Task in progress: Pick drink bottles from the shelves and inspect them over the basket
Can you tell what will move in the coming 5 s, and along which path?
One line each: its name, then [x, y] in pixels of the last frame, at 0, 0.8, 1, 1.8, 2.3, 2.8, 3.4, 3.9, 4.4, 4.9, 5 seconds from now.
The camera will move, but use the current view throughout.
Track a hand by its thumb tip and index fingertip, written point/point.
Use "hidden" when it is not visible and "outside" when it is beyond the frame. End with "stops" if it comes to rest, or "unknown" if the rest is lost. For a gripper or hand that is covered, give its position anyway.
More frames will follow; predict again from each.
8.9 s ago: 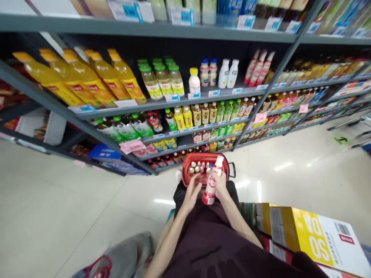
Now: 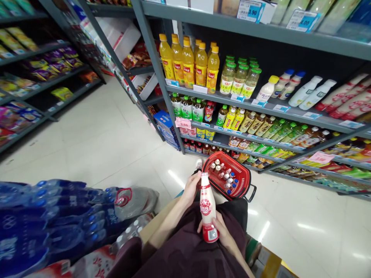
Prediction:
white drink bottle with red label: [208, 208] [210, 202] [209, 201] [209, 203] [208, 202] [208, 202] [205, 203] stops
left hand: [202, 171]/[207, 177] [207, 173]/[204, 183] [206, 173]/[208, 175] [210, 175]/[211, 173] [210, 178]/[209, 173] [208, 173]/[208, 173] [200, 179]/[198, 179] [198, 181]/[194, 181] [200, 182]/[194, 180] [201, 183]/[196, 174] [201, 183]/[196, 174]
right hand: [213, 218]/[203, 213] [212, 209]/[207, 204] [208, 214]/[207, 204] [205, 216]/[205, 205] [205, 214]/[205, 204] [204, 214]/[205, 204] [201, 219]/[203, 205] stops

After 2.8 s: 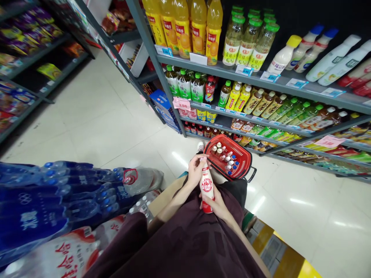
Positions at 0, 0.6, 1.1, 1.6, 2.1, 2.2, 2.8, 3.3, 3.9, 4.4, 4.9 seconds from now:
white drink bottle with red label: [206, 185] [204, 187] [203, 186] [202, 187] [202, 186] [202, 186] [202, 186] [202, 186] [202, 186] [208, 184] [206, 175]
left hand: [207, 158]/[207, 158] [198, 164]/[196, 164] [196, 166]/[192, 165] [198, 167]/[192, 165] [199, 168]/[194, 159] [199, 168]/[194, 159] [198, 166]/[193, 160] [198, 165]/[193, 160] [198, 165]/[193, 160] [210, 169]/[213, 165] [208, 159]/[208, 160]
right hand: [203, 196]/[204, 187] [200, 201]/[202, 188] [200, 201]/[202, 187] [199, 201]/[201, 186] [199, 201]/[201, 186] [199, 201]/[201, 186] [199, 200]/[201, 186] [199, 200]/[201, 186] [199, 200]/[201, 186] [207, 194]/[204, 184] [201, 191]/[210, 175]

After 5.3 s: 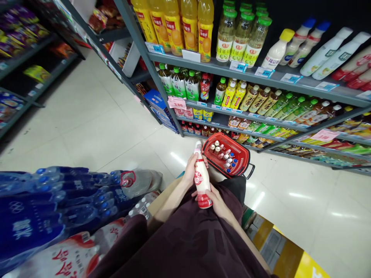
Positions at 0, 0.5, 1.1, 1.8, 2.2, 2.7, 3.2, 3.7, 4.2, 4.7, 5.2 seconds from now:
white drink bottle with red label: [202, 179] [205, 183] [206, 182] [215, 182] [219, 180] [209, 181] [210, 180] [209, 181] [207, 178] [210, 176] [205, 182]
left hand: [199, 153]/[203, 153] [206, 156]/[209, 156] [204, 156]/[205, 154] [208, 159]/[209, 152] [211, 161]/[211, 151] [210, 160]/[211, 152] [205, 157]/[209, 153] [207, 158]/[211, 155] [206, 157]/[209, 155] stops
right hand: [205, 190]/[199, 186] [200, 201]/[201, 189] [210, 189]/[198, 188] [222, 183]/[205, 190] [226, 182]/[213, 189] [212, 187]/[206, 183] [214, 182]/[208, 181] [213, 188]/[210, 179] [204, 188]/[214, 181] [209, 184]/[215, 188] [205, 190]/[212, 183]

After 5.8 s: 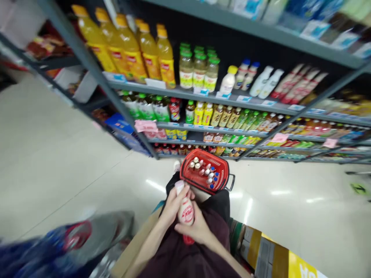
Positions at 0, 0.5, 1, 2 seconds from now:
white drink bottle with red label: [185, 212] [208, 192] [223, 185] [246, 176]
left hand: [190, 186]/[187, 191] [204, 188]/[205, 179] unknown
right hand: [176, 228]/[183, 204] [190, 201]/[201, 184] [226, 181]/[230, 172] [258, 167]/[260, 164]

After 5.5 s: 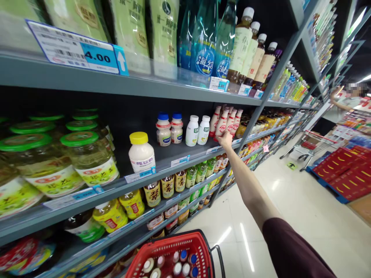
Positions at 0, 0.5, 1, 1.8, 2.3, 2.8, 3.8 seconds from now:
pale green drink bottle with white cap: [155, 273] [155, 273] [155, 273] [155, 273] [155, 273] [165, 274] outside
right hand: [217, 136]/[221, 135] [216, 216]/[214, 220] outside outside outside outside outside

